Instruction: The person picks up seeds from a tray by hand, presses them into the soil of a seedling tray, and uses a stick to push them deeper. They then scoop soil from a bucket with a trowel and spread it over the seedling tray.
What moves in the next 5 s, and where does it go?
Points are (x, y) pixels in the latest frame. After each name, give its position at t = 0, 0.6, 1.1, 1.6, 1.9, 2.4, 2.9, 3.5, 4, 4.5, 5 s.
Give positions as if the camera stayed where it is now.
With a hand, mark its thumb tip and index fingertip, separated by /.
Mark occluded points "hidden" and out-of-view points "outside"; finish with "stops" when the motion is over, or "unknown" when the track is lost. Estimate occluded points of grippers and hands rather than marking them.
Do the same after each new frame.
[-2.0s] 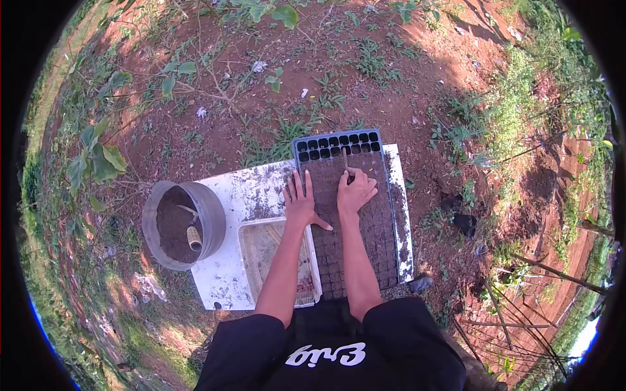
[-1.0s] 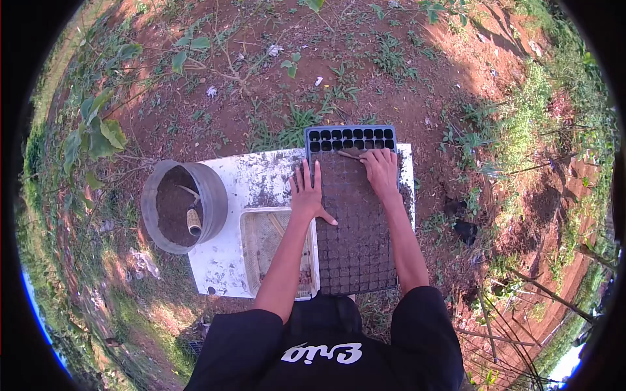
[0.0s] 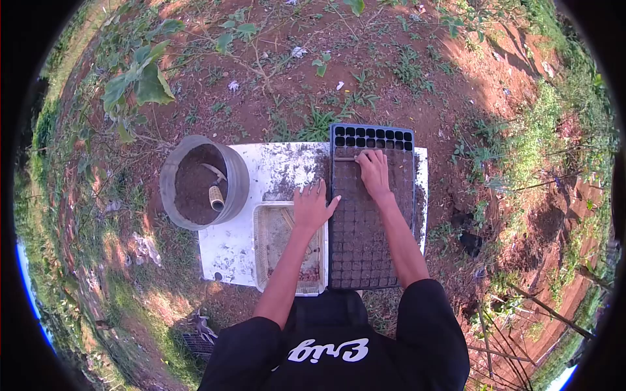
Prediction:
short wooden stick: (348, 158) (364, 144) (367, 190) (368, 161) (371, 139) (350, 151) (362, 178) (386, 148) (394, 189) (393, 157) (398, 179)
left hand: (338, 198)/(320, 180) (338, 199)/(324, 183) (356, 216)/(332, 177) (370, 221)/(340, 180) (370, 219)/(340, 179) unknown
right hand: (361, 162)/(358, 158) (370, 152)/(368, 147) (375, 193)/(375, 188) (378, 164)/(377, 162) (379, 142)/(380, 141) (362, 152)/(361, 151) (373, 183)/(371, 180) (395, 151)/(393, 149) (405, 192)/(402, 188) (404, 161)/(401, 158) (407, 183)/(405, 179)

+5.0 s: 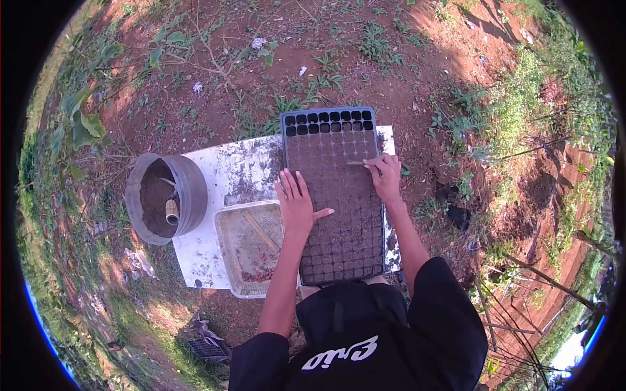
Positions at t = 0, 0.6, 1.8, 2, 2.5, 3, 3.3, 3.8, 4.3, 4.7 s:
short wooden stick: (359, 163) (356, 149) (313, 151) (308, 128) (312, 230) (304, 182) (300, 142) (315, 154) (338, 199) (332, 138)
right hand: (370, 166)/(367, 163) (368, 151)/(364, 148) (324, 153)/(321, 150) (318, 130)/(317, 128) (325, 229)/(318, 225) (320, 184)/(315, 182) (312, 141)/(309, 139) (327, 157)/(324, 155) (350, 201)/(347, 199) (343, 137)/(341, 136)

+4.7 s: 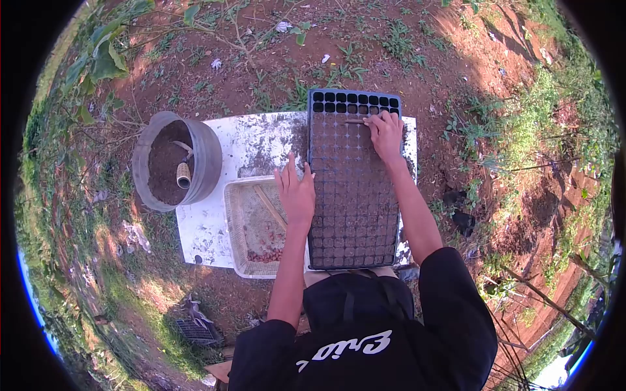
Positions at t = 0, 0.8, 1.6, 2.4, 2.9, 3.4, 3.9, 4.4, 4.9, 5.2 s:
short wooden stick: (358, 121) (365, 194) (353, 198) (352, 205) stops
wooden-handled trowel: (184, 163) (184, 163) (184, 163) (184, 163) (178, 158) (188, 143) (185, 143) (193, 161) (186, 163) (186, 164)
left hand: (313, 176)/(305, 165) (311, 176)/(306, 165) (276, 223)/(270, 228) (194, 211)/(189, 204) (157, 173)/(141, 164) (156, 173)/(151, 164) (154, 175)/(154, 166) (155, 175)/(155, 166) (153, 175)/(144, 161) (153, 175)/(143, 161)
right hand: (369, 122)/(368, 120) (373, 200)/(373, 196) (360, 210)/(362, 207) (291, 238)/(289, 232) (181, 183)/(174, 168) (187, 166)/(191, 165) (185, 164)/(188, 159) (179, 172)/(192, 180) (174, 172)/(190, 180) (175, 178)/(191, 183)

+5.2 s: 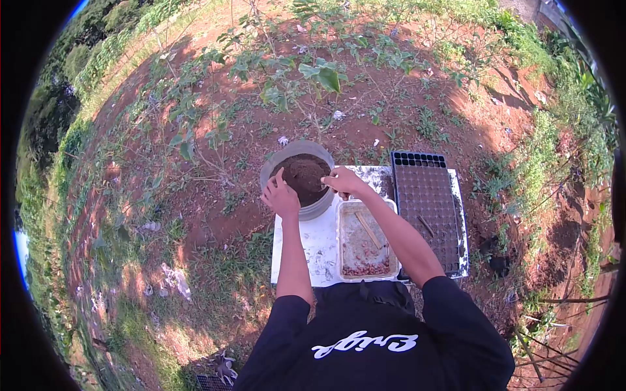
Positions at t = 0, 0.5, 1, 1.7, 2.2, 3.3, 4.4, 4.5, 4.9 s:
wooden-handled trowel: (320, 180) (322, 183) (373, 169) (430, 193) (421, 190) (437, 189) (437, 189) (435, 188) (422, 194)
right hand: (322, 180)/(332, 187) (324, 182)/(333, 183) (388, 169)/(394, 172) (438, 196)/(442, 197) (432, 188)/(436, 191) (448, 188)/(450, 191) (447, 187)/(449, 190) (445, 187)/(447, 190) (437, 192)/(438, 196)

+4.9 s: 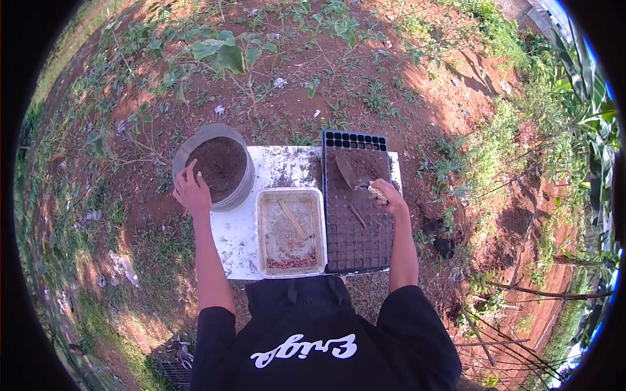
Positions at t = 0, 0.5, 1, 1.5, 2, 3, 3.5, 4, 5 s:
wooden-handled trowel: (355, 181) (346, 176) (235, 159) (234, 174) stops
left hand: (199, 175)/(193, 159) (199, 175)/(194, 161) (196, 175)/(190, 158) (197, 176)/(194, 160) (198, 178)/(194, 162) (200, 178)/(196, 163) (201, 176)/(198, 162) (199, 176)/(192, 165) (345, 225)/(343, 210)
right hand: (371, 182)/(372, 186) (355, 182)/(357, 183) (245, 171)/(249, 165) (355, 175)/(355, 171) (361, 165)/(364, 162) (361, 175)/(363, 173) (348, 194)/(350, 190) (317, 210)/(318, 206) (369, 214)/(370, 211)

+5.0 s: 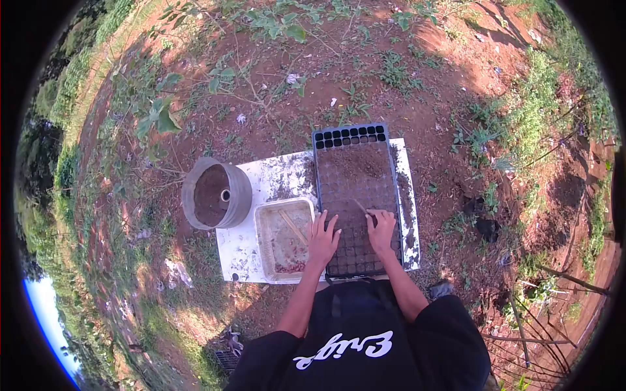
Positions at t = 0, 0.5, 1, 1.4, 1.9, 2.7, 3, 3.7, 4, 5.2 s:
short wooden stick: (363, 208) (354, 159) (337, 157) (329, 156) (328, 156) (324, 154) (326, 149) (386, 185) (388, 190) (359, 175)
left hand: (339, 231)/(335, 216) (335, 199)/(330, 185) (326, 174)/(318, 157) (324, 169)/(318, 152) (319, 171)/(313, 154) (314, 164)/(313, 156) (317, 163)/(313, 156) (320, 175)/(314, 167) (322, 178)/(313, 173) (333, 180)/(317, 168)
right hand: (367, 217)/(367, 212) (356, 168)/(359, 164) (335, 167)/(338, 164) (328, 165)/(332, 163) (335, 163)/(335, 158) (333, 152)/(331, 150) (332, 149)/(332, 146) (389, 191)/(391, 187) (392, 196)/(392, 193) (367, 180)/(367, 177)

